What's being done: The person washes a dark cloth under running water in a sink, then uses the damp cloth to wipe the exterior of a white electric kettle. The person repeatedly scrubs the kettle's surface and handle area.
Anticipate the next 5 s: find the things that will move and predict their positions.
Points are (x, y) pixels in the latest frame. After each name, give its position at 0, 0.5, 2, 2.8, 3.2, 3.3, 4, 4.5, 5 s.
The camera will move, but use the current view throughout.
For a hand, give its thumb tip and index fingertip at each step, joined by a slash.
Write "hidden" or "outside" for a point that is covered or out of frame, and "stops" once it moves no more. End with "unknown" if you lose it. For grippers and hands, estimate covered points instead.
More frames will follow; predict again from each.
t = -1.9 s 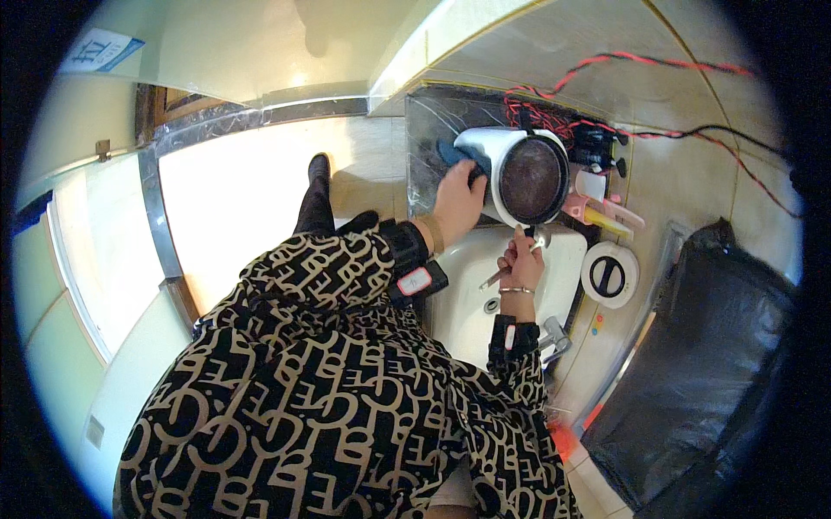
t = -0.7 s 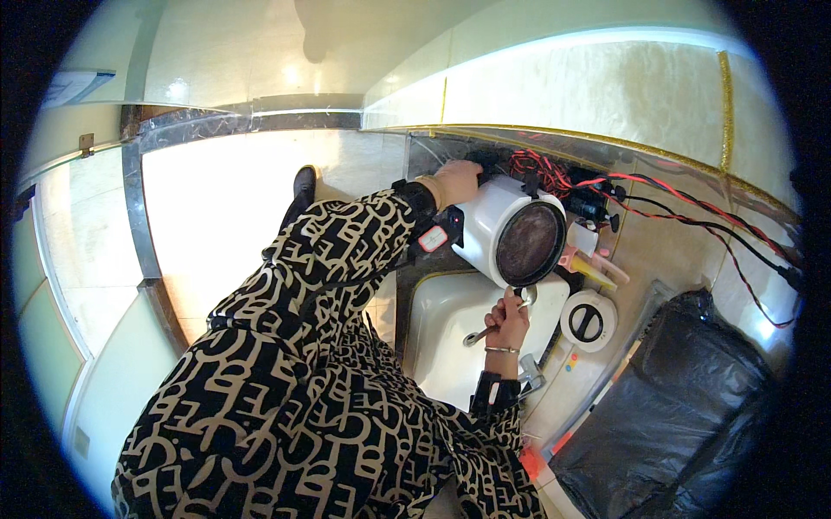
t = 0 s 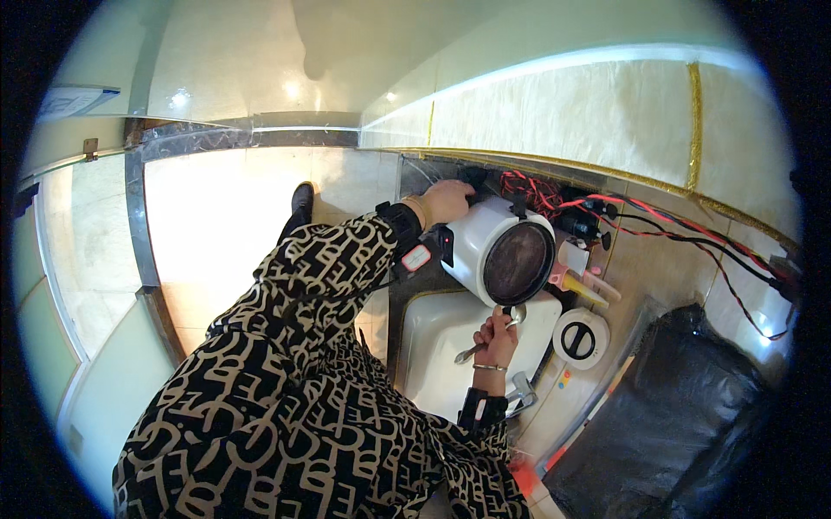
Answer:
dark blue-grey cloth: (471, 183) (494, 201) (508, 209) (485, 193) (482, 200) (482, 199) (448, 188) (494, 187) (439, 220)
left hand: (465, 205)/(473, 199) (478, 212)/(492, 204) (506, 221)/(501, 208) (487, 207)/(483, 199) (474, 217)/(479, 209) (475, 215)/(479, 207) (448, 209)/(450, 203) (480, 198)/(485, 195) (439, 239)/(442, 225)

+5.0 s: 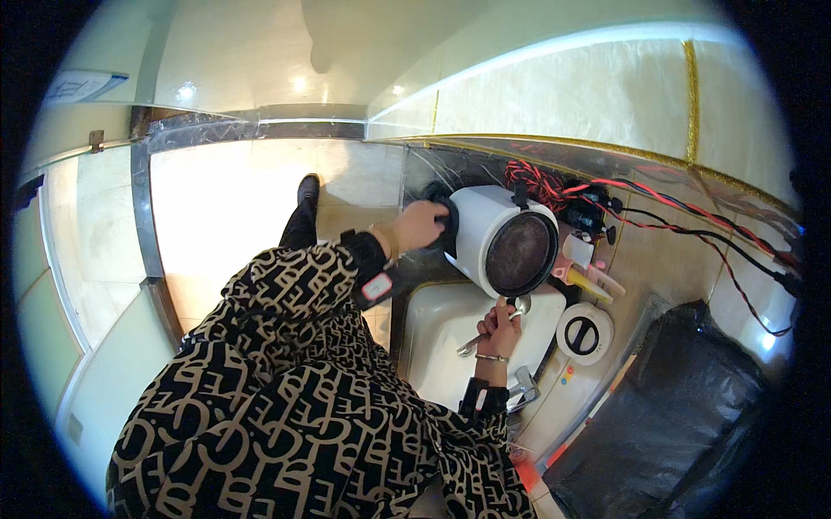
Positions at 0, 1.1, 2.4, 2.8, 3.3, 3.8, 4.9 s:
dark blue-grey cloth: (443, 210) (453, 209) (471, 189) (490, 192) (489, 190) (492, 188) (448, 212)
left hand: (442, 229)/(446, 215) (457, 248)/(466, 218) (466, 212)/(479, 194) (478, 219)/(494, 201) (474, 214)/(490, 200) (472, 205)/(493, 193) (455, 241)/(456, 216)

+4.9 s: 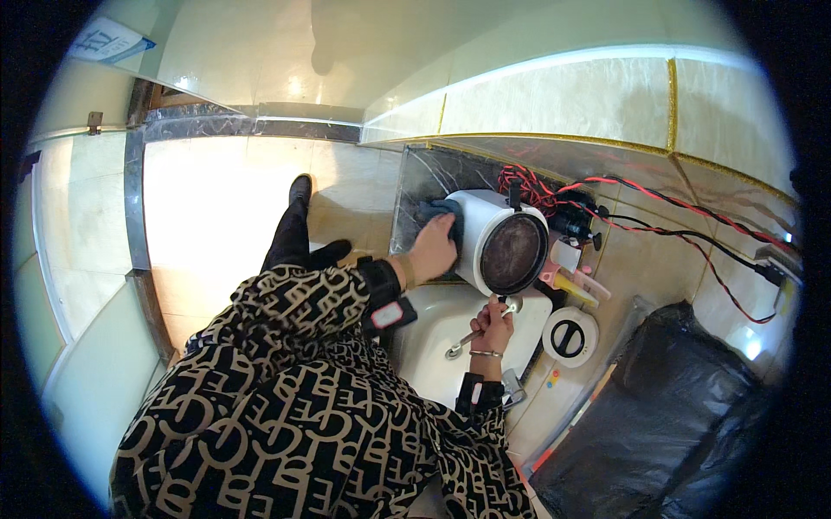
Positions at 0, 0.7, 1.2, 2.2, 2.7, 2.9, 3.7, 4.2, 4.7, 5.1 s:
dark blue-grey cloth: (444, 213) (446, 221) (447, 232) (448, 221) (441, 226) (448, 208) (456, 271) (459, 301) (451, 219) (442, 301)
left hand: (450, 241)/(452, 217) (449, 253)/(451, 224) (440, 238)/(442, 222) (455, 245)/(456, 217) (432, 226)/(437, 217) (441, 212)/(450, 198) (452, 290)/(451, 262) (454, 306)/(454, 291) (457, 250)/(459, 234) (450, 306)/(445, 299)
right hand: (492, 298)/(498, 308) (495, 295)/(498, 308) (493, 295)/(498, 308) (493, 295)/(497, 308) (493, 295)/(497, 308) (492, 295)/(496, 308) (493, 294)/(497, 307) (492, 292)/(496, 305) (489, 287)/(491, 300) (460, 316)/(455, 320)

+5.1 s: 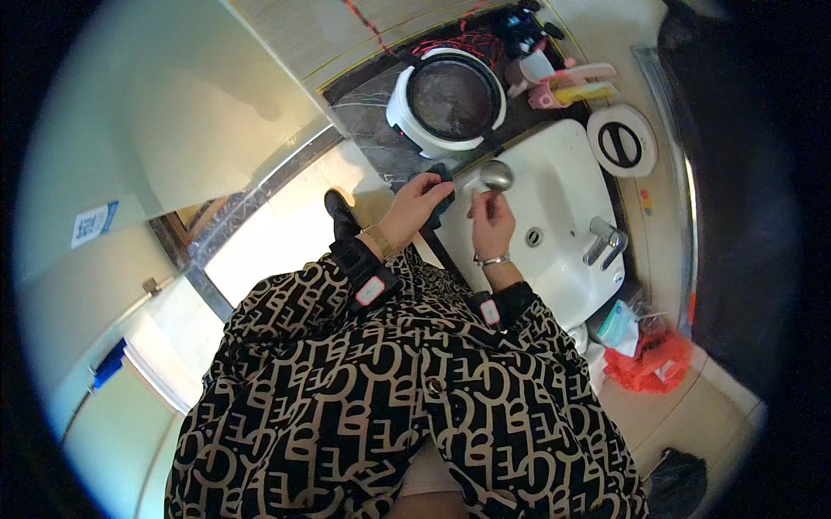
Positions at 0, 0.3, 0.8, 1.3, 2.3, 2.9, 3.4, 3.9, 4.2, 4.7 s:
dark blue-grey cloth: (440, 189) (427, 205) (411, 193) (441, 153) (436, 154) (447, 152) (479, 147) (480, 150) (448, 154) (469, 154)
metal spoon: (493, 189) (421, 228) (381, 196) (316, 150) (339, 90) (325, 109) stops
left hand: (448, 187)/(446, 186) (424, 189)/(430, 191) (386, 162)/(400, 169) (335, 122)/(344, 131) (373, 69)/(371, 73) (364, 85)/(359, 93) (356, 92)/(348, 97) (357, 89)/(351, 95) (351, 92)/(345, 98) (355, 88)/(351, 96)
right hand: (473, 191)/(476, 199) (420, 211)/(422, 201) (418, 181)/(426, 178) (432, 156)/(445, 155) (428, 152)/(441, 154) (441, 144)/(456, 157) (467, 141)/(481, 161) (468, 141)/(475, 159) (438, 140)/(445, 153) (465, 145)/(451, 159)

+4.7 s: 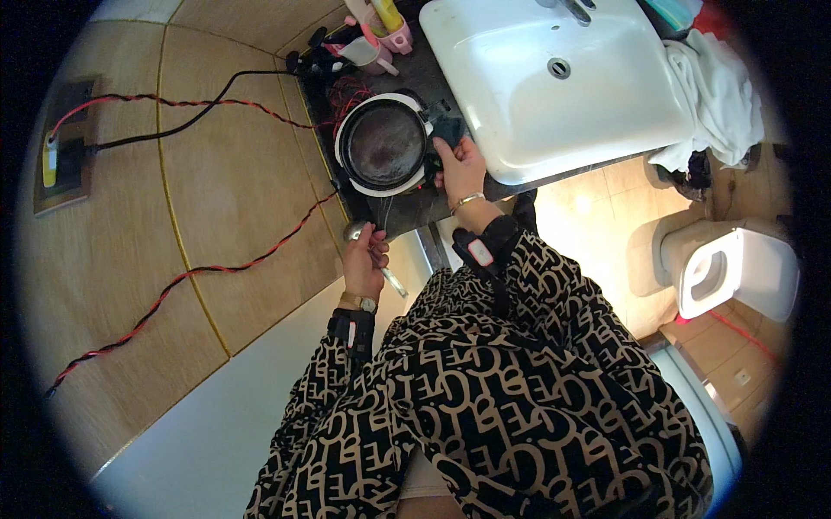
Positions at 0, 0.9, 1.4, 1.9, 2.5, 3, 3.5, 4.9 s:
dark blue-grey cloth: (445, 135) (450, 148) (439, 124) (437, 135) (448, 153) (455, 169) (437, 162) (444, 147)
metal spoon: (375, 258) (367, 245) (360, 224) (361, 223) (353, 233) (359, 252) stops
white electric kettle: (384, 144) (384, 144) (388, 144) (388, 152) (389, 164) stops
left hand: (366, 225)/(372, 228) (357, 207)/(364, 211) (349, 197)/(354, 191) (354, 199)/(354, 200) (349, 211)/(352, 217) stops
right hand: (435, 138)/(448, 153) (444, 148)/(448, 154) (441, 140)/(447, 129) (441, 151)/(446, 140) (445, 169)/(459, 162) (441, 173)/(447, 175) (430, 161)/(434, 164) (430, 151)/(443, 155)

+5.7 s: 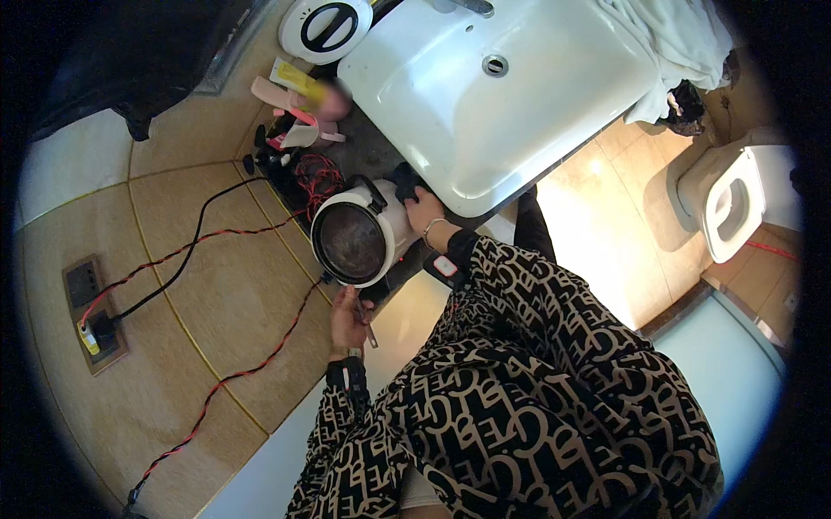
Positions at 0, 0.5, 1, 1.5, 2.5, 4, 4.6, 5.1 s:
dark blue-grey cloth: (406, 182) (417, 192) (436, 218) (400, 197) (400, 187) (412, 199) (388, 193) (365, 188)
left hand: (348, 285)/(355, 284) (347, 285)/(354, 284) (349, 287)/(355, 287) (349, 285)/(356, 284) (348, 289)/(352, 284) (348, 289)/(345, 279) (349, 287)/(347, 278) (355, 305)/(359, 303)
right hand: (404, 199)/(411, 188) (414, 214)/(417, 205) (441, 234)/(447, 219) (407, 217)/(401, 195) (407, 203)/(398, 190) (408, 210)/(410, 205) (395, 191)/(390, 191) (363, 178)/(360, 181)

